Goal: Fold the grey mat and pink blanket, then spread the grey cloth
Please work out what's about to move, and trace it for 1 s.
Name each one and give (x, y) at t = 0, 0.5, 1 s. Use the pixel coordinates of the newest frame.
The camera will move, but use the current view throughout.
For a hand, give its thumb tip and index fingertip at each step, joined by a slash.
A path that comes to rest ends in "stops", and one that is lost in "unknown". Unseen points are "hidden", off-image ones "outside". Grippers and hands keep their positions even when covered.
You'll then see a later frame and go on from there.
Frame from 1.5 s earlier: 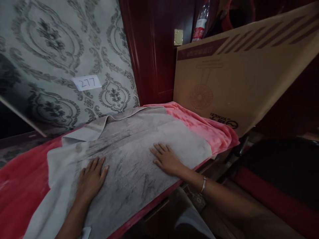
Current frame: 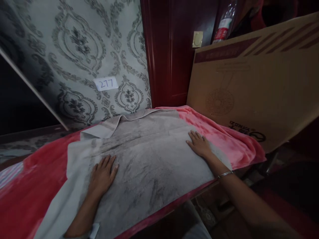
right hand: (187, 141)/(188, 133) (146, 161)/(141, 150) (183, 134)/(184, 128)

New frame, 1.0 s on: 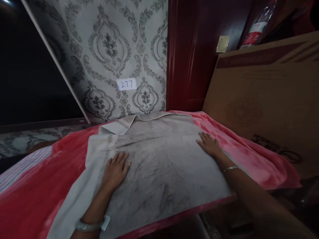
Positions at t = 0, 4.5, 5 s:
left hand: (128, 163)/(128, 154) (98, 137)/(96, 138) (99, 134)/(97, 135)
right hand: (197, 141)/(199, 134) (201, 118)/(198, 119) (199, 119)/(199, 116)

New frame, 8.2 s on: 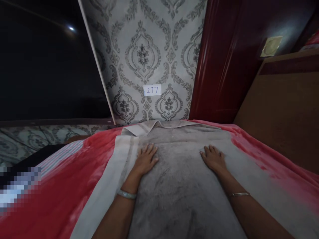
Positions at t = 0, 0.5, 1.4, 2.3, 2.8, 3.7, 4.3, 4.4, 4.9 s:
grey towel with white tag: (176, 165) (176, 165) (175, 165) (176, 161) (176, 166) (178, 167) (187, 171) stops
left hand: (155, 158)/(155, 149) (151, 154)/(145, 147) (140, 150)/(143, 146) (141, 149)/(144, 147) (142, 150)/(144, 146) (144, 150)/(144, 142) (144, 150)/(147, 151) (143, 150)/(146, 151) (140, 144)/(143, 143)
right hand: (202, 152)/(205, 148) (203, 152)/(204, 148) (210, 147)/(205, 142) (229, 143)/(235, 136) unknown

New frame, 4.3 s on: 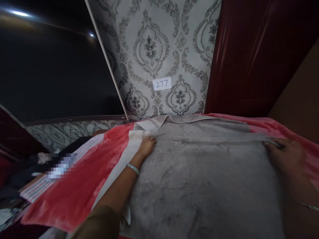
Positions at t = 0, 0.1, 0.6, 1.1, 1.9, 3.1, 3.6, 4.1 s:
grey towel with white tag: (197, 167) (196, 168) (195, 167) (190, 163) (189, 164) (197, 195) (207, 187) (193, 182)
left hand: (153, 144)/(157, 144) (153, 143)/(156, 145) (149, 138)/(152, 136) (151, 138)/(153, 138) (148, 141)/(151, 140) (121, 128)/(126, 124) (22, 71)/(47, 69) (137, 125)/(143, 118)
right hand: (263, 142)/(266, 143) (263, 142)/(266, 144) (263, 142)/(267, 143) (264, 142)/(262, 140) (222, 144)/(220, 143) (311, 143)/outside unknown

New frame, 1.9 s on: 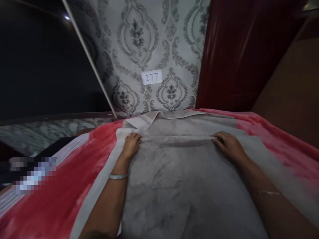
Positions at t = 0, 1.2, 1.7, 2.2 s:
grey towel with white tag: (180, 162) (189, 190) (198, 172) (185, 178)
left hand: (139, 141)/(142, 139) (104, 128)/(109, 124) unknown
right hand: (212, 139)/(209, 138) (298, 137)/(303, 144) unknown

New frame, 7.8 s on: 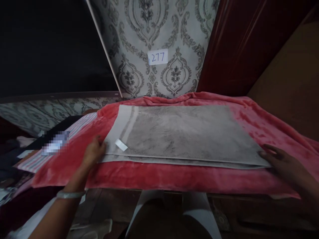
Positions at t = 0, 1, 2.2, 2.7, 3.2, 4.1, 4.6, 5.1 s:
grey towel with white tag: (177, 133) (177, 132) (175, 136) (176, 135) (176, 136) (176, 136) (177, 135) (169, 131)
left hand: (109, 142)/(106, 138) (159, 154)/(165, 149) (155, 161)/(157, 162) (156, 163)/(158, 164) (114, 163)/(117, 159) (106, 150)/(101, 157) unknown

